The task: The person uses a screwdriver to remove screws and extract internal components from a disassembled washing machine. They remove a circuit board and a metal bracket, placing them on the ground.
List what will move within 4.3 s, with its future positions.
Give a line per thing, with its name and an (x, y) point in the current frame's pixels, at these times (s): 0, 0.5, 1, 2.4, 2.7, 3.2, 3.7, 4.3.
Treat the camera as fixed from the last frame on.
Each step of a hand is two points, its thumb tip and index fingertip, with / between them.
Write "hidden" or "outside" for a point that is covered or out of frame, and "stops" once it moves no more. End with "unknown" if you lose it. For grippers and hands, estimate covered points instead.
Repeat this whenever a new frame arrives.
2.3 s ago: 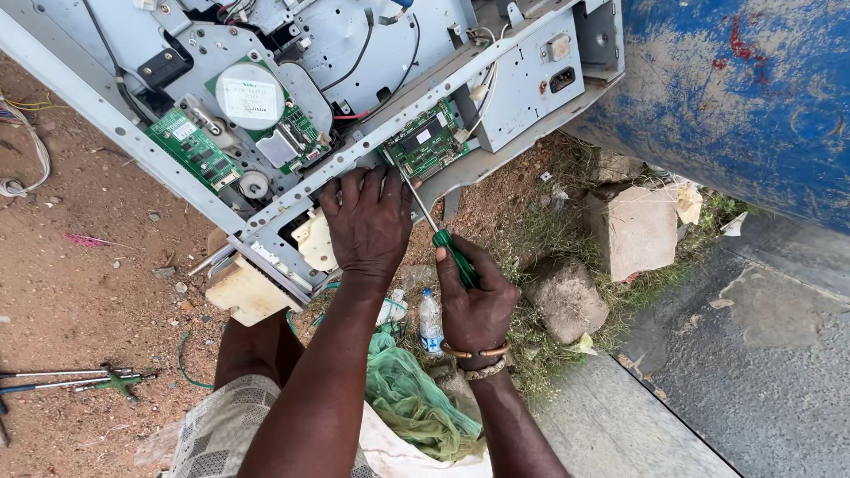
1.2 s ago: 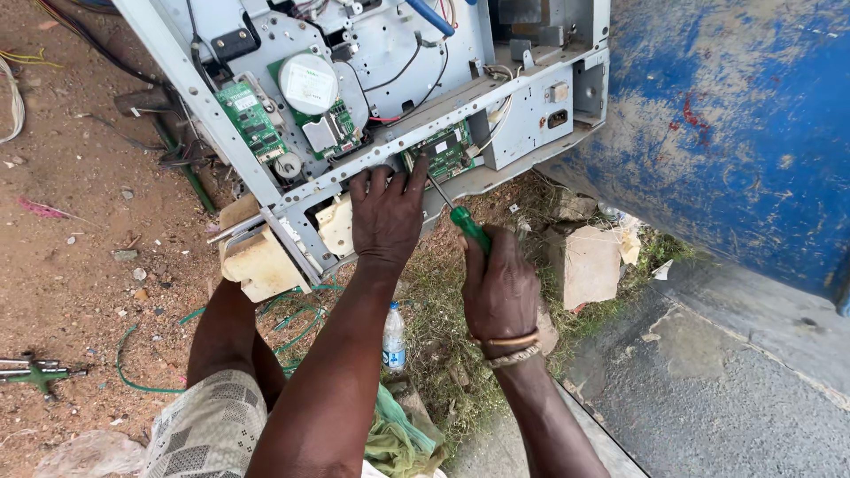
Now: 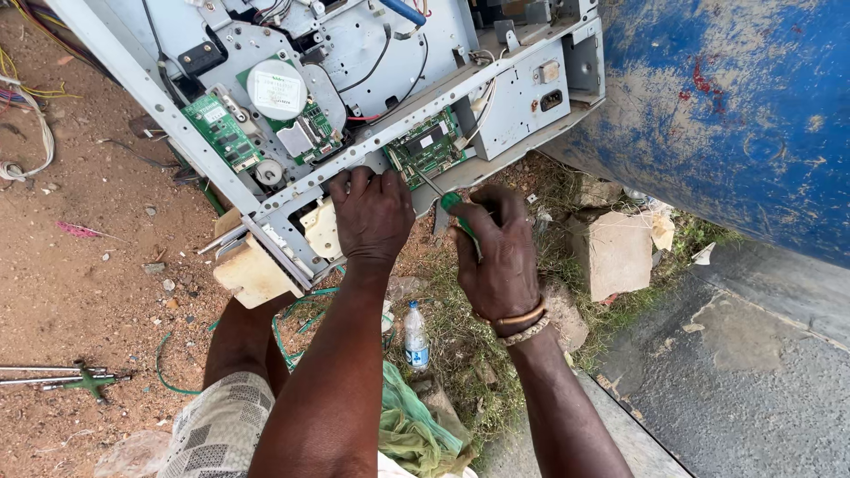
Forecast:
green-handled screwdriver: (449, 200) (444, 187) (542, 71) (546, 40) (577, 94) (551, 196) stops
green circuit board with black chip: (428, 146) (428, 146) (428, 146) (442, 131) (435, 124) (437, 133) stops
left hand: (401, 180)/(392, 188) (400, 181)/(390, 184) (395, 180)/(388, 186) (440, 151)/(427, 157) (413, 143)/(394, 145) (416, 149)/(400, 158) (415, 146)/(400, 153) (416, 145)/(397, 150)
right hand: (449, 222)/(454, 201) (466, 216)/(469, 211) (557, 85)/(573, 92) (543, 67)/(553, 56) (580, 119)/(585, 107) (563, 204)/(560, 196) (558, 202)/(557, 185) (560, 202)/(558, 184)

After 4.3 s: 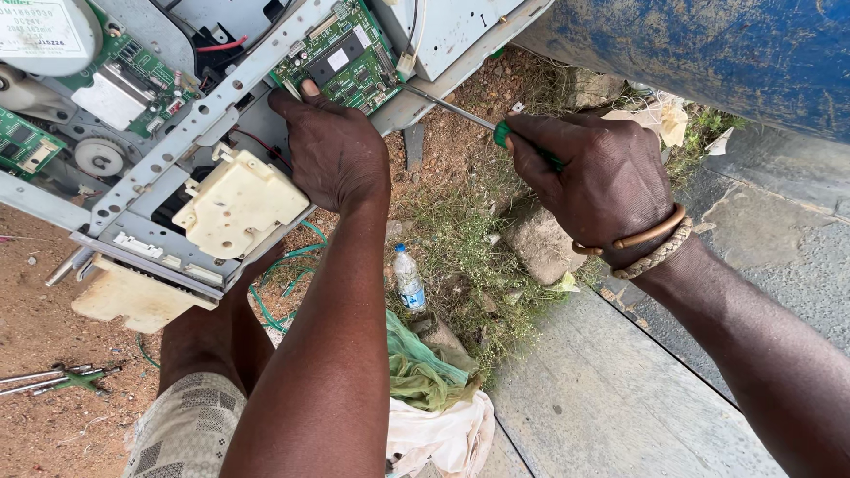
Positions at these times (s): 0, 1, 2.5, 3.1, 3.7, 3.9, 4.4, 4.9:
green-handled screwdriver: (502, 131) (476, 132) (446, 100) (459, 133) (460, 129) (460, 140) (480, 367) (467, 403)
green circuit board with black chip: (339, 62) (335, 66) (325, 56) (320, 54) (324, 56) (321, 60) (357, 111) (308, 82)
left hand: (310, 87)/(290, 99) (300, 84)/(290, 107) (292, 73)/(281, 97) (295, 85)/(276, 100) (289, 79)/(275, 100) (291, 84)/(281, 103) (312, 101)/(314, 121) (251, 127)/(250, 107)
right hand: (512, 147)/(508, 118) (458, 147)/(476, 120) (492, 126)/(501, 106) (492, 164)/(486, 140) (481, 162)/(464, 135) (509, 166)/(476, 157) (489, 397)/(493, 388) (477, 428)/(481, 418)

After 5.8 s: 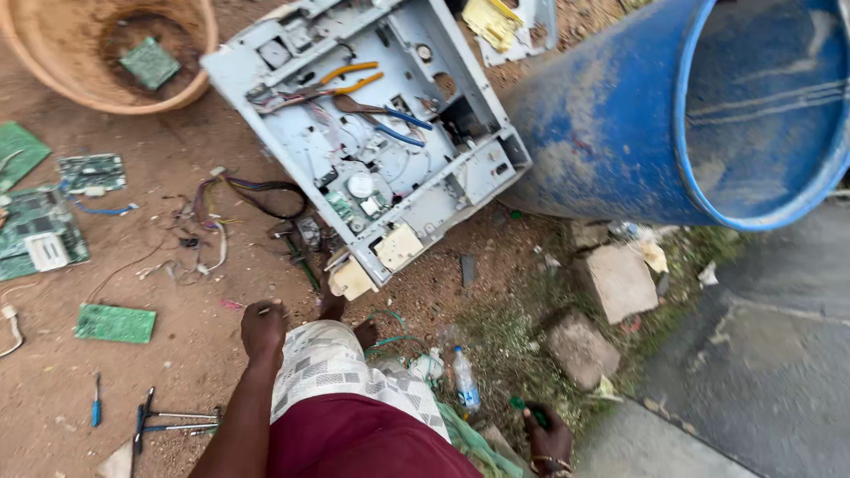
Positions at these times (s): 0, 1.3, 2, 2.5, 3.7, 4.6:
green-handled screwdriver: (518, 404) (497, 216) (516, 206) (530, 196) (554, 155) (554, 159)
left hand: (279, 299)/(275, 300) (365, 367)/(357, 367) (404, 354)/(394, 356) (448, 304)/(432, 307) (498, 176)/(479, 183) (494, 177)/(483, 175)
right hand: (524, 402)/(524, 396) (495, 223)/(497, 220) (516, 212)/(520, 208) (527, 202)/(531, 198) (545, 152)/(546, 165) (549, 152)/(551, 163)

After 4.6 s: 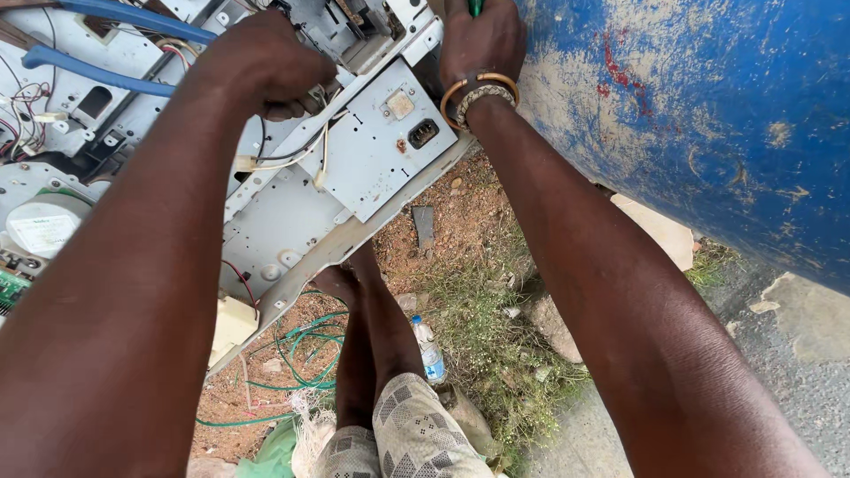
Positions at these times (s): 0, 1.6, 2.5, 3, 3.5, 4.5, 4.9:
green-handled screwdriver: (475, 7) hidden hidden hidden hidden (470, 1) (514, 6)
grey metal machine chassis: (226, 113) (226, 113) (226, 113) (226, 113) (226, 113) (177, 178) (159, 184)
white wires with connectors: (308, 139) (324, 131) (317, 82) (314, 89) (306, 116) (297, 100) (297, 100)
left hand: (327, 82)/(300, 77) (252, 46)/(231, 26) (329, 137)/(309, 106) (289, 89)/(255, 93) (295, 118)/(285, 117) (8, 232)/(7, 231) outside
right hand: outside/(471, 18) (461, 29)/(477, 33) (462, 34)/(475, 41) unknown

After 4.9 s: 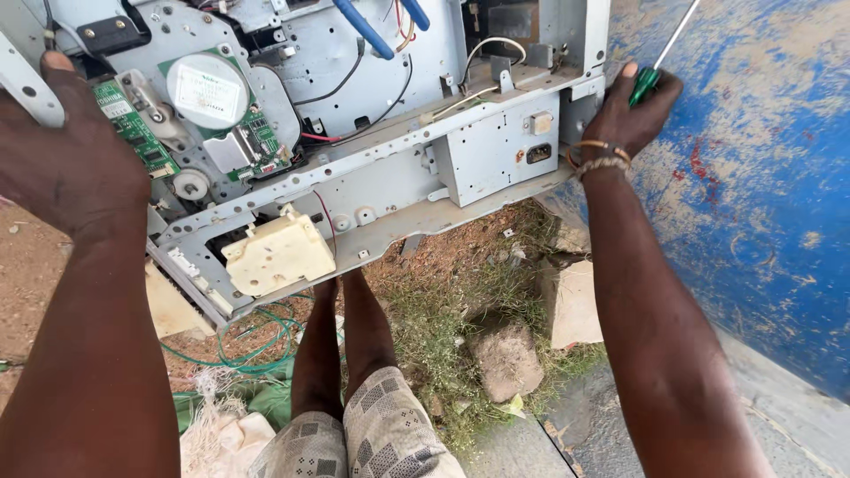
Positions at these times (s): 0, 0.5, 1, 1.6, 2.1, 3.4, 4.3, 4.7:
green-handled screwdriver: (648, 77) (528, 299) (508, 276) (484, 239) (479, 201) (475, 206) (450, 191) (460, 180)
grey metal machine chassis: (319, 93) (296, 115) (319, 112) (344, 108) (337, 111) (310, 99) (190, 109) (189, 101)
left hand: (58, 79)/(43, 79) (92, 109)/(81, 110) unknown
right hand: (633, 60)/(648, 71) (523, 301)/(532, 286) (505, 287)/(516, 270) (484, 248)/(491, 227) (492, 191)/(484, 198) (480, 202)/(483, 197) (461, 218)/(473, 203) (482, 209)/(486, 181)

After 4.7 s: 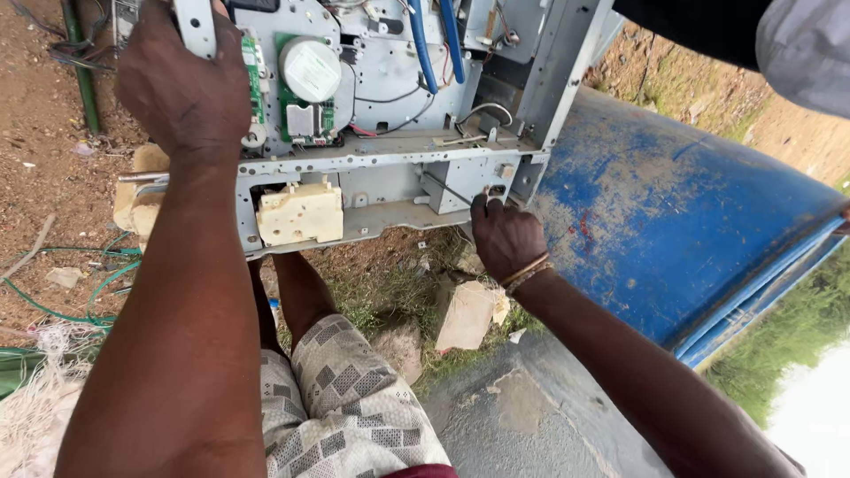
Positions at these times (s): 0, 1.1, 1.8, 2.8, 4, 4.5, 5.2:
green-handled screwdriver: (469, 203) (487, 221) (488, 230) (472, 219) (473, 216) (481, 217) (486, 223)
grey metal machine chassis: (385, 106) (396, 125) (397, 129) (379, 108) (386, 117) (386, 113) (392, 117)
left hand: (208, 20)/(186, 35) (213, 45)/(182, 43) (209, 46)/(182, 47) (195, 8)/(160, 30) (206, 17)/(164, 29) stops
right hand: (481, 226)/(485, 209) (493, 227)/(500, 225) (498, 236)/(506, 231) (482, 239)/(470, 212) (479, 223)/(490, 205) (486, 230)/(499, 222) (489, 237)/(502, 228)

